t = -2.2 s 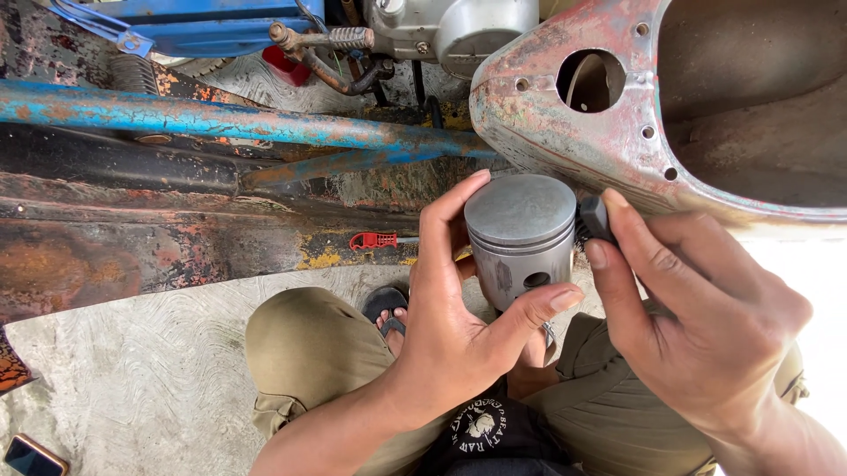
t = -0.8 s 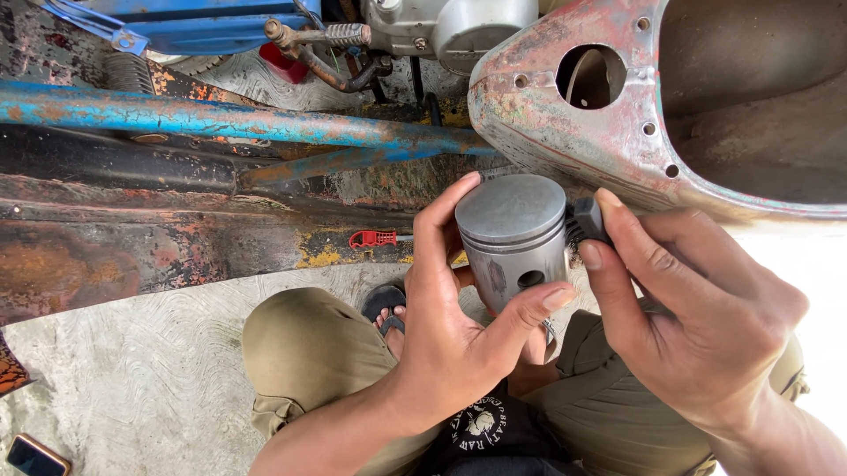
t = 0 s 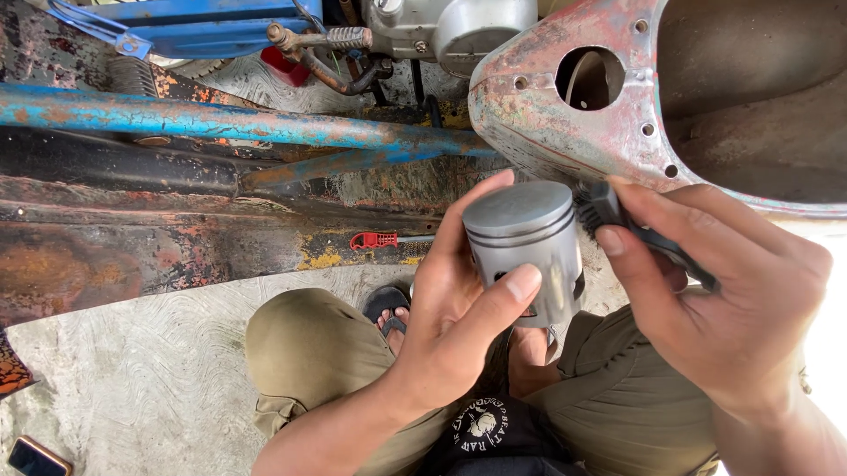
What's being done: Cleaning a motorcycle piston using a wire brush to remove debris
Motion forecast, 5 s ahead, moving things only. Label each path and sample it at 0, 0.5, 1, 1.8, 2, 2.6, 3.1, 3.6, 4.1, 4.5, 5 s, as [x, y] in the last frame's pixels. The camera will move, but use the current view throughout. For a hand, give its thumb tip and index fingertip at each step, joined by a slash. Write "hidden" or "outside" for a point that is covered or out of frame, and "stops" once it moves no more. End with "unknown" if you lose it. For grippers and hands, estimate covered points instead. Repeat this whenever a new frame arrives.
metal piston: [525, 249] [512, 274] [505, 271] [499, 272] [502, 276] [499, 274] [503, 269] [522, 257] [530, 265] [534, 267] [455, 212]
black wire brush: [635, 233] [642, 250] [594, 283] [532, 321] [566, 280] [556, 304] [548, 299] [668, 242] [599, 254] [595, 236] [664, 180]
left hand: [527, 276]/[509, 180] [576, 323]/[538, 210] [530, 287]/[539, 214] [503, 236]/[526, 209] [507, 240]/[536, 212] [507, 256]/[516, 221] [508, 234]/[527, 213] [575, 322]/[558, 210] [579, 296]/[561, 200] [558, 287]/[561, 205] [510, 235]/[455, 151]
right hand: [611, 214]/[625, 192] [623, 252]/[634, 219] [595, 293]/[599, 253] [543, 323]/[539, 292] [574, 284]/[579, 246] [567, 313]/[566, 273] [556, 303]/[555, 267] [654, 264]/[665, 212] [605, 271]/[610, 217] [599, 248]/[609, 207] [648, 203]/[695, 127]

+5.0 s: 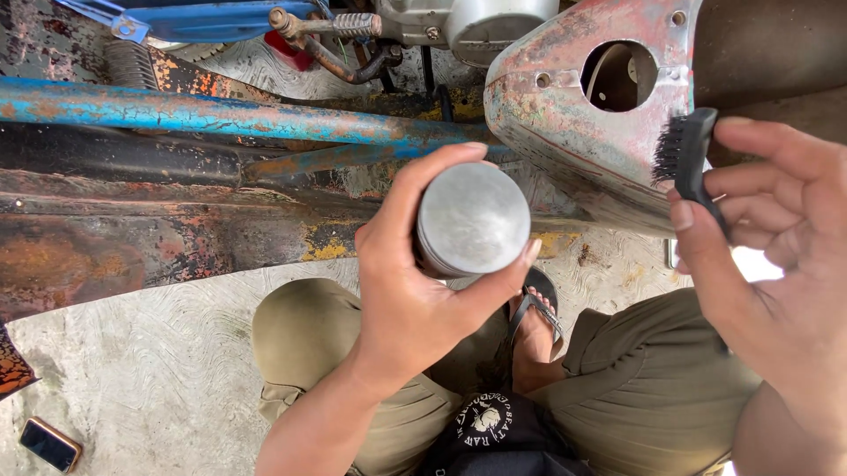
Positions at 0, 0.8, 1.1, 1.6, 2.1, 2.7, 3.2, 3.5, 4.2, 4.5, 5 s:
metal piston: [471, 222] [481, 229] [476, 234] [473, 234] [442, 212] [450, 209] [478, 221] [494, 233] [457, 216] [463, 216] [495, 233]
black wire brush: [696, 188] [670, 254] [654, 274] [639, 248] [584, 316] [527, 313] [516, 310] [513, 293] [537, 323] [542, 300] [552, 311]
left hand: [529, 248]/[473, 156] [543, 259]/[495, 166] [514, 248]/[501, 169] [461, 183]/[518, 215] [389, 161]/[476, 177] [389, 164]/[479, 175] [423, 172]/[512, 213] [451, 191]/[556, 240] [397, 178]/[487, 193] [411, 177]/[483, 197] [459, 197]/[479, 198]
right hand: [677, 212]/[734, 130] [686, 274]/[661, 254] [696, 290]/[702, 205] [628, 277]/[634, 207] [574, 331]/[567, 279] [532, 339]/[515, 284] [518, 328]/[502, 292] [511, 305]/[514, 296] [560, 347]/[533, 321] [556, 314]/[542, 291] [525, 294]/[527, 299]

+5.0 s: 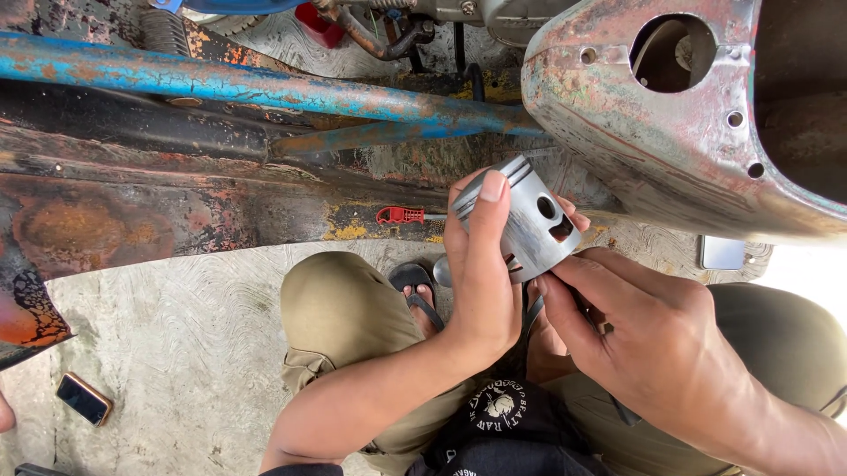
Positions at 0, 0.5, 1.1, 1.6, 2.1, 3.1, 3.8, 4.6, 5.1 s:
metal piston: [527, 219] [497, 196] [509, 193] [539, 207] [541, 207] [531, 188] [520, 183] [531, 194] [536, 195]
black wire brush: [582, 304] [552, 317] [569, 252] [576, 255] [581, 257] [610, 311] [627, 294] [627, 309] [610, 327]
left hand: [492, 181]/[511, 182] [453, 157]/[505, 172] [477, 151]/[513, 162] [539, 166]/[527, 164] [535, 170]/[521, 166] [497, 151]/[542, 170] [470, 137]/[531, 162] [494, 143]/[542, 177] [498, 152]/[541, 173]
right hand: [554, 284]/[556, 290] [563, 343]/[545, 309] [607, 282]/[582, 247] [597, 285]/[585, 271] [603, 284]/[601, 262] [591, 335]/[565, 248] [604, 381]/[591, 326] [603, 317]/[607, 290] [565, 313]/[565, 298]

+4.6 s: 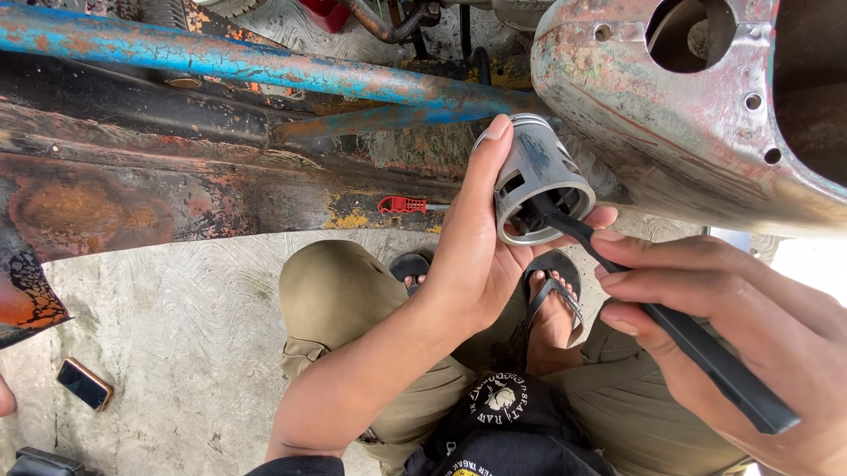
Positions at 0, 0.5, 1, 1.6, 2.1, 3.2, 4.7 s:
metal piston: [539, 178] [544, 180] [532, 177] [525, 173] [533, 178] [530, 177] [517, 185]
black wire brush: [638, 296] [619, 314] [629, 325] [630, 321] [610, 318] [610, 328] [653, 341]
left hand: [502, 125]/[551, 161] [506, 135]/[550, 158] [488, 125]/[554, 170] [480, 122]/[552, 169] [491, 133]/[541, 154] [484, 126]/[545, 166] [503, 130]/[529, 163]
right hand: [612, 304]/[617, 276] [573, 300]/[573, 284] [608, 315]/[599, 284] [596, 321]/[592, 269] [558, 301]/[563, 265] [573, 348]/[570, 309] [631, 342]/[596, 292]

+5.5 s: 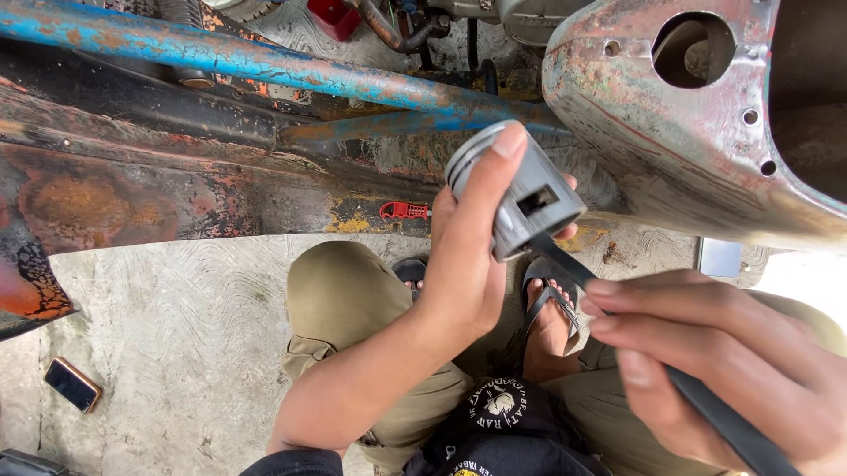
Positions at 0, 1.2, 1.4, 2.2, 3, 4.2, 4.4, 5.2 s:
metal piston: [521, 189] [532, 199] [515, 187] [511, 189] [511, 189] [487, 178] stops
black wire brush: [642, 341] [595, 346] [588, 309] [560, 310] [582, 322] [622, 307] [613, 302] [552, 312]
left hand: [513, 141]/[537, 161] [530, 150]/[540, 170] [504, 136]/[516, 156] [492, 145]/[515, 153] [497, 147]/[516, 161] [448, 119]/[512, 139] [442, 121]/[524, 147] [439, 119]/[505, 152]
right hand: [626, 353]/[599, 319] [572, 364]/[553, 334] [598, 385]/[567, 342] [571, 387]/[544, 346] [582, 368]/[546, 333] [682, 398]/[673, 368] [648, 366]/[627, 321] [527, 363]/[540, 324]

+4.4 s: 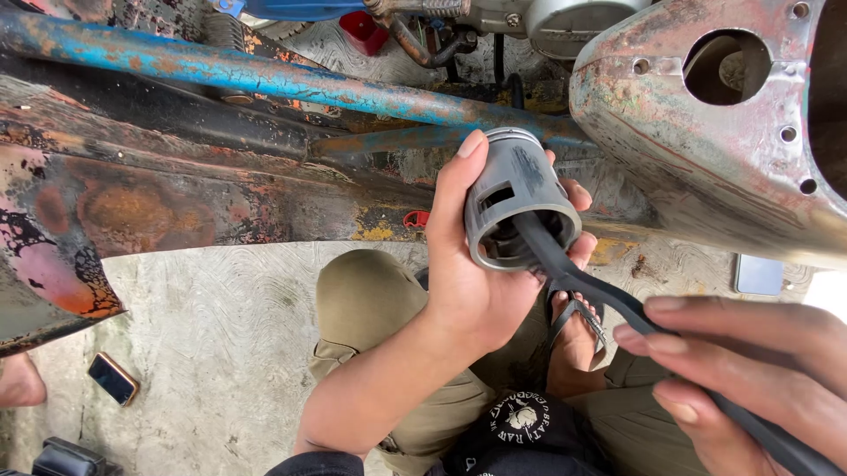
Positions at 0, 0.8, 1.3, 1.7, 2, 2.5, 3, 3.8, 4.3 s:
metal piston: [519, 198] [518, 193] [521, 199] [525, 202] [499, 193] [518, 201] [505, 196] [519, 202] [497, 206]
black wire brush: [642, 321] [579, 329] [573, 321] [621, 323] [563, 305] [570, 315] [565, 308] [600, 332] [551, 317]
left hand: [472, 141]/[551, 165] [468, 138]/[533, 170] [471, 145]/[541, 187] [476, 160]/[530, 177] [452, 141]/[516, 171] [469, 155]/[535, 190] [460, 142]/[527, 184] [472, 156]/[531, 183] [446, 159]/[519, 187]
right hand: [678, 388]/[656, 341] [552, 379]/[566, 341] [542, 349]/[556, 310] [590, 328]/[584, 282] [568, 360]/[560, 317] [549, 328]/[564, 301] [573, 363]/[561, 315] [566, 326]/[570, 294] [572, 374]/[548, 325]

